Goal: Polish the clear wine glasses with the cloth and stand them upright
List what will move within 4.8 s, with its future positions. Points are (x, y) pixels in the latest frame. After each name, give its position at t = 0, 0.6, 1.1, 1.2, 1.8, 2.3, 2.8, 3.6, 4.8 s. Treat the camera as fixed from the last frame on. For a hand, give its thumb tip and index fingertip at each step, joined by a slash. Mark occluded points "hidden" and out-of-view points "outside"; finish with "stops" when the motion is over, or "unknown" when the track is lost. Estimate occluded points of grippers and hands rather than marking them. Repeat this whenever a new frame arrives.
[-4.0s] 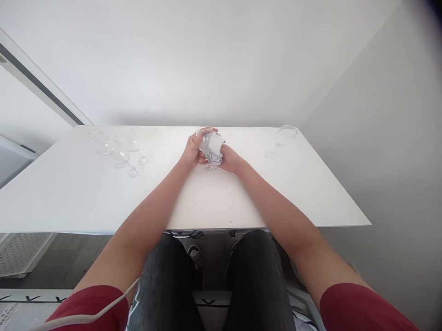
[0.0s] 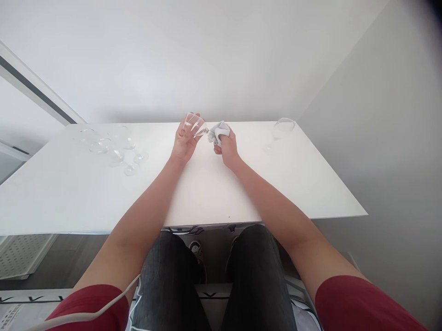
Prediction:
light grey cloth: (219, 132) (221, 138) (203, 155) (202, 160) (201, 163) (210, 159) (228, 156) (231, 151) (179, 118)
clear wine glass: (199, 127) (202, 129) (197, 132) (199, 133) (202, 133) (218, 127) (252, 135) (259, 134) (259, 134)
clear wine glass: (129, 142) (129, 142) (129, 142) (129, 142) (129, 142) (129, 142) (129, 142) (129, 142) (160, 103)
left hand: (190, 130)/(197, 115) (192, 132)/(195, 115) (196, 126)/(195, 116) (199, 128)/(198, 117) (203, 128)/(200, 116) (199, 127)/(195, 114) (197, 124)/(201, 124) (198, 124)/(203, 128) (168, 126)/(183, 125)
right hand: (217, 135)/(218, 135) (225, 131)/(221, 135) (205, 159)/(196, 149) (205, 160)/(196, 152) (205, 161)/(200, 155) (214, 156)/(214, 151) (227, 156)/(232, 156) (232, 154)/(235, 158) (181, 124)/(170, 110)

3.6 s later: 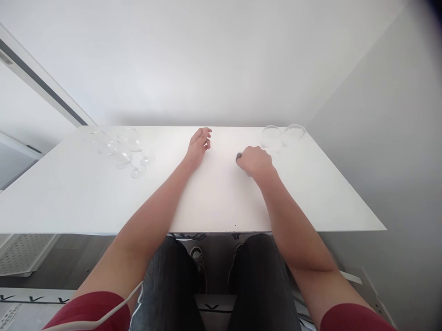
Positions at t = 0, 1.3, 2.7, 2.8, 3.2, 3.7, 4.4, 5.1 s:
light grey cloth: (239, 156) (188, 122) (205, 134) (205, 133) (211, 141) (205, 136) (209, 134) (215, 130)
clear wine glass: (137, 144) (170, 106) (190, 130) (190, 130) (198, 130) (196, 130) (200, 126) (206, 124)
left hand: (207, 128)/(211, 133) (176, 129)/(191, 128) (184, 125)/(174, 126) (183, 125)/(174, 126) (192, 123)/(182, 118) (186, 122)/(179, 118) (199, 125)/(204, 120) (207, 130)/(207, 123)
right hand: (240, 159)/(243, 163) (191, 127)/(181, 113) (206, 140)/(203, 130) (205, 143)/(201, 129) (215, 132)/(214, 135) (204, 142)/(203, 142) (209, 135)/(207, 138) (214, 138)/(213, 132)

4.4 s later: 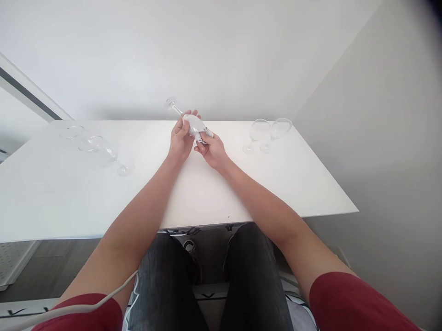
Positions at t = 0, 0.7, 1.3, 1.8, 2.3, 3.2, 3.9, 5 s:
light grey cloth: (198, 128) (204, 124) (219, 121) (216, 122) (213, 123) (208, 125) hidden (211, 126)
clear wine glass: (189, 120) (194, 118) (209, 122) (213, 131) (187, 117) (170, 118) (206, 126) (213, 124)
left hand: (187, 118)/(193, 114) (196, 124)/(196, 117) (199, 125)/(205, 121) (209, 146)/(211, 145) (201, 128)/(195, 126) (185, 120)/(183, 122) (206, 126)/(208, 143) (211, 141)/(206, 147)
right hand: (198, 130)/(196, 133) (203, 133)/(203, 126) (224, 113)/(218, 121) (226, 113)/(218, 116) unknown

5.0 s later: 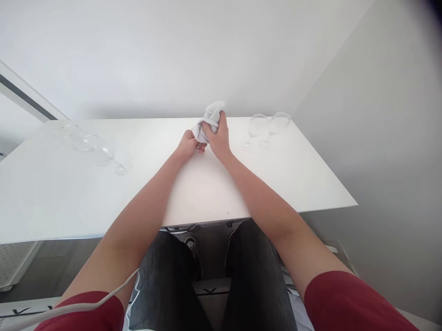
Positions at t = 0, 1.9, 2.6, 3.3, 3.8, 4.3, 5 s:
light grey cloth: (209, 121) (195, 139) (194, 147) (189, 144) (203, 143) (202, 142) (197, 134)
clear wine glass: (211, 120) (185, 128) (184, 128) (177, 129) (180, 125) (178, 128) (180, 124)
left hand: (209, 137)/(204, 144) (184, 112)/(193, 123) (180, 114)/(191, 120) (175, 113)/(181, 117) (175, 115)/(175, 110) (174, 116)/(171, 109) (174, 115)/(181, 118)
right hand: (207, 118)/(210, 116) (190, 129)/(192, 140) (189, 135)/(192, 141) (187, 133)/(192, 138) (200, 124)/(200, 133) stops

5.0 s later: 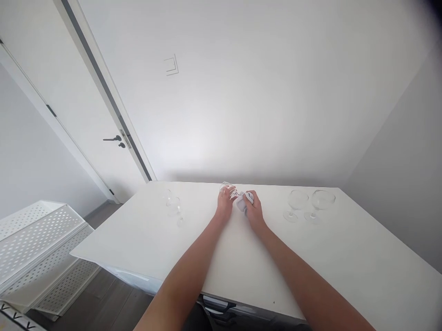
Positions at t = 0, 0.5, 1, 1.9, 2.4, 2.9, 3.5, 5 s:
light grey cloth: (243, 201) (243, 199) (240, 218) (248, 205) (248, 203) (249, 202) (249, 201) (230, 249)
clear wine glass: (230, 191) (228, 189) (235, 199) (233, 194) (232, 191) (243, 203) (241, 206) (229, 214)
left hand: (227, 186)/(230, 187) (228, 185)/(231, 184) (234, 192)/(243, 193) unknown
right hand: (244, 194)/(245, 199) (243, 195)/(242, 196) (235, 205)/(234, 209) (251, 191)/(249, 196) (251, 192)/(247, 196) unknown

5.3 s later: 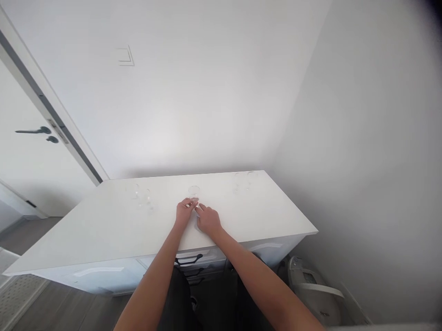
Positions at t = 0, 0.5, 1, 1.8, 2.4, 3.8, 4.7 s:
light grey cloth: (197, 221) (224, 221) (230, 222) (209, 211) (194, 203) (193, 215) (189, 207)
clear wine glass: (194, 196) (225, 192) (230, 190) (225, 189) stops
clear wine glass: (146, 200) (146, 200) (146, 200) (155, 203) (174, 208) (173, 209) (179, 206)
left hand: (198, 203)/(198, 202) (201, 203)/(201, 200) (176, 208)/(178, 211) (169, 202)/(162, 202) (186, 208)/(177, 207) (183, 207)/(177, 209) (177, 204)/(178, 200)
right hand: (200, 218)/(196, 209) (225, 216)/(222, 206) (234, 216)/(227, 207) unknown

